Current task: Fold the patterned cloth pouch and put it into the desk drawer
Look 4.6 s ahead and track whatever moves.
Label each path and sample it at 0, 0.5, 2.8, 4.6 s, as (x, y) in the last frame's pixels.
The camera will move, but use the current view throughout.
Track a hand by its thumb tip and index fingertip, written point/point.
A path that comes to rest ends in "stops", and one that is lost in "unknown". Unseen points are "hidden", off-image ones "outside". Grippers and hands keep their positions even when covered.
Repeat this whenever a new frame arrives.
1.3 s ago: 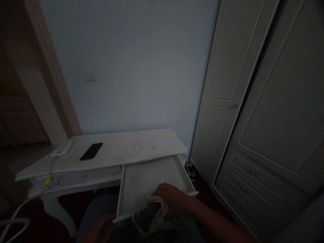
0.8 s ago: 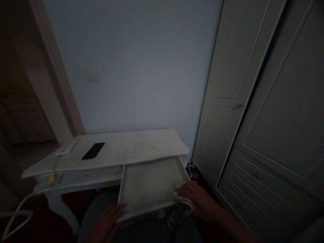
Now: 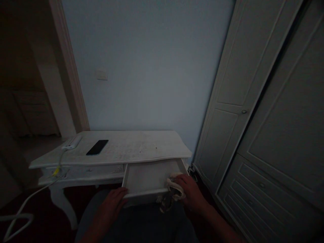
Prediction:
patterned cream cloth pouch: (174, 189) (124, 199) (171, 187) (181, 203)
left hand: (125, 198)/(128, 193) (121, 201)/(124, 186) unknown
right hand: (173, 194)/(171, 183) (123, 208)/(125, 190) (168, 190)/(166, 183) (178, 206)/(178, 206)

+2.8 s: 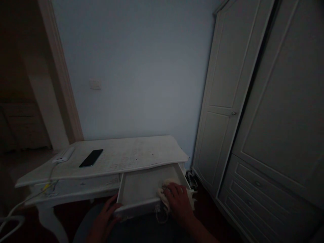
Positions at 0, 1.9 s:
patterned cream cloth pouch: (170, 194) (181, 211)
right hand: (167, 198)/(164, 191) (178, 215)/(178, 215)

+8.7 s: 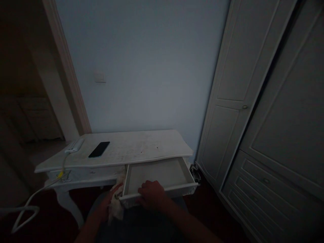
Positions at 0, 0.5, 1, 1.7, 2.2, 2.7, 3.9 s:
patterned cream cloth pouch: hidden (111, 201) (130, 180) (149, 178) (148, 177) (150, 174) (168, 181)
right hand: (137, 202)/(142, 196) (136, 205)/(142, 200) (145, 192)/(144, 189) (145, 191)/(147, 175) (139, 187)/(139, 176) (150, 173)/(149, 167) (178, 190)/(166, 173)

